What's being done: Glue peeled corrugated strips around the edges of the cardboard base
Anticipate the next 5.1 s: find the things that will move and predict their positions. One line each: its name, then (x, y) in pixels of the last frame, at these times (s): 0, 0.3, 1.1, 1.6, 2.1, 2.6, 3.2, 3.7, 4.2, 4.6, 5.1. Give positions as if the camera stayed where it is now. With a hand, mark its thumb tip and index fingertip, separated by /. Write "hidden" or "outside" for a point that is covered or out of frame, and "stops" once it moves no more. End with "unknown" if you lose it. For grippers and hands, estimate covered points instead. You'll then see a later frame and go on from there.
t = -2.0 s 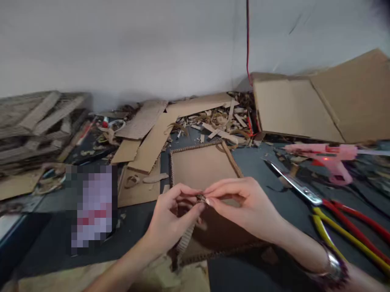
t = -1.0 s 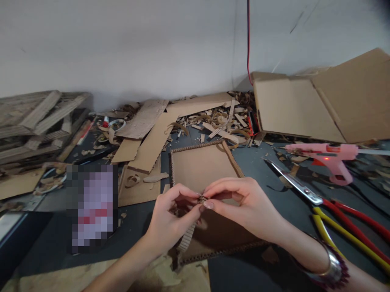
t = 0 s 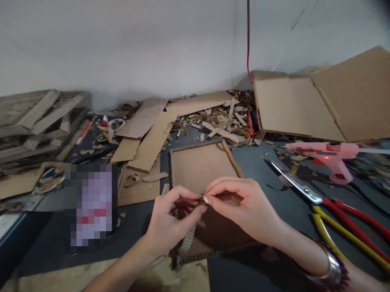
corrugated cardboard strip: (190, 235) (189, 236) (188, 236) (192, 237) (189, 234) (189, 234) (202, 231) (200, 231) stops
left hand: (204, 208)/(197, 205) (203, 206)/(199, 201) (203, 205)/(199, 205) (205, 208)/(203, 213) (203, 206)/(201, 210) (204, 207)/(201, 212) (206, 210)/(199, 212) (207, 207)/(205, 217) (208, 209)/(202, 221) (207, 209)/(203, 219) (208, 205)/(211, 214)
right hand: (206, 198)/(206, 206) (207, 193)/(205, 201) (205, 197)/(205, 201) (209, 194)/(208, 202) (210, 191)/(207, 198) (212, 187)/(208, 196) (206, 197)/(202, 201) (208, 197)/(203, 202) (209, 192)/(205, 197) stops

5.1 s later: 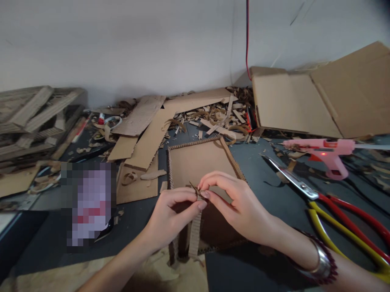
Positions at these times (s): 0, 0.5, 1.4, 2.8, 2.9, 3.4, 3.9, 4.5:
corrugated cardboard strip: (196, 228) (193, 229) (190, 231) (193, 227) (193, 226) (192, 227) (187, 231) (187, 228)
peeled paper scrap: hidden hidden hidden hidden hidden (217, 174) (214, 175) (268, 138)
left hand: (205, 202)/(208, 211) (204, 204)/(206, 215) (205, 205)/(201, 219) (204, 217)/(200, 233) (204, 219)/(198, 235) (201, 222)/(194, 236) (206, 204)/(210, 213) (206, 204)/(211, 213)
right hand: (206, 191)/(201, 195) (205, 188)/(202, 191) (206, 190)/(204, 195) (213, 178)/(213, 182) (214, 175)/(215, 178) (206, 190)/(206, 185) (208, 188)/(204, 198) (245, 147)/(251, 162)

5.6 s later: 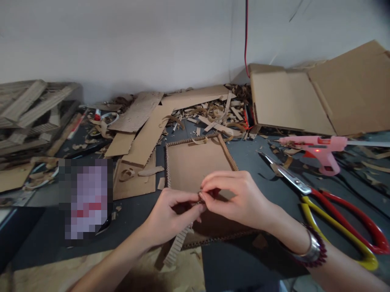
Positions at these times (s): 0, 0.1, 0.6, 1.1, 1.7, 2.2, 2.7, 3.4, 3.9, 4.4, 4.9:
corrugated cardboard strip: (182, 234) (181, 232) (183, 222) (185, 222) (185, 223) (184, 221) (182, 220) (183, 220) (181, 225) (181, 227) (179, 222)
left hand: (203, 205)/(203, 218) (202, 202)/(205, 213) (198, 195)/(201, 192) (199, 197)/(201, 197) (199, 196)/(201, 197) (199, 194)/(198, 194) (198, 193)/(197, 192) (201, 195)/(200, 196) (201, 197)/(201, 197) (200, 198)/(201, 200) (198, 195)/(194, 190)
right hand: (204, 193)/(204, 200) (205, 187)/(200, 191) (202, 189)/(197, 188) (203, 187)/(201, 193) (203, 184)/(207, 191) (205, 179)/(203, 181) (205, 181)/(206, 186) (224, 155)/(226, 163) (204, 188)/(192, 186) (206, 185)/(199, 189) (202, 188)/(195, 187)

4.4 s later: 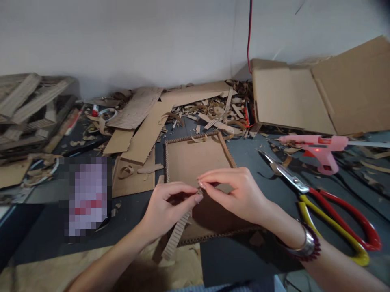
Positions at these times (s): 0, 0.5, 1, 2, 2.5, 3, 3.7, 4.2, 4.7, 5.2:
left hand: (199, 197)/(200, 200) (198, 194)/(194, 189) (196, 193)/(198, 189) (198, 194)/(197, 190) (197, 195)/(199, 192) (200, 195)/(200, 200) (199, 196)/(197, 204) (200, 199)/(196, 205) (200, 195)/(198, 207) (202, 200)/(199, 213)
right hand: (205, 184)/(198, 189) (202, 187)/(194, 187) (199, 188)/(197, 189) (202, 176)/(203, 182) (201, 183)/(200, 186) (200, 186)/(197, 188) (204, 179)/(201, 184) (200, 186)/(198, 188) (203, 185)/(197, 187) (204, 180)/(205, 183)

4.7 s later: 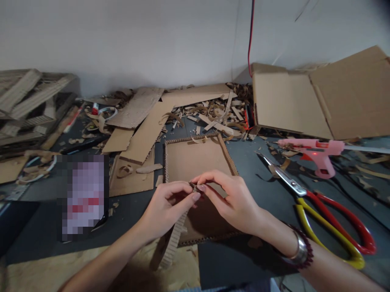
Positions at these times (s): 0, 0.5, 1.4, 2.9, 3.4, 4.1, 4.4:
corrugated cardboard strip: (179, 227) (180, 229) (176, 224) (325, 249) (325, 253) outside hidden
cardboard base with corrugated edges: (205, 189) (205, 189) (205, 189) (128, 126) outside (202, 177) (208, 196)
left hand: (199, 195)/(197, 207) (201, 199)/(198, 213) (198, 195)/(200, 202) (113, 77)/(96, 44) unknown
right hand: (202, 185)/(196, 187) (204, 180)/(204, 183) (250, 151)/(241, 144) (364, 202)/(374, 203) (357, 204)/(361, 208) unknown

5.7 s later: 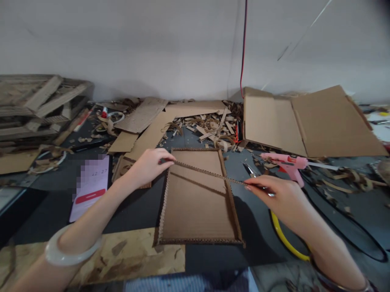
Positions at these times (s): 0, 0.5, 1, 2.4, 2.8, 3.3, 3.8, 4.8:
corrugated cardboard strip: (208, 173) (182, 203) (179, 211) (197, 171) (196, 170) (195, 171) (197, 170) (146, 193)
cardboard base with corrugated edges: (198, 195) (198, 195) (203, 209) (207, 212) stops
left hand: (174, 162)/(177, 165) (147, 214)/(146, 216) (130, 225)/(139, 221) (161, 182)/(163, 184) (163, 181)/(163, 181) (164, 181)/(163, 180) (164, 180)/(163, 180) (218, 171)/(221, 177)
right hand: (248, 185)/(243, 185) (227, 189)/(222, 191) (238, 224)/(220, 222) (234, 162)/(230, 165) (232, 160)/(229, 163) (234, 162)/(228, 164) (236, 162)/(229, 162) (236, 176)/(229, 171)

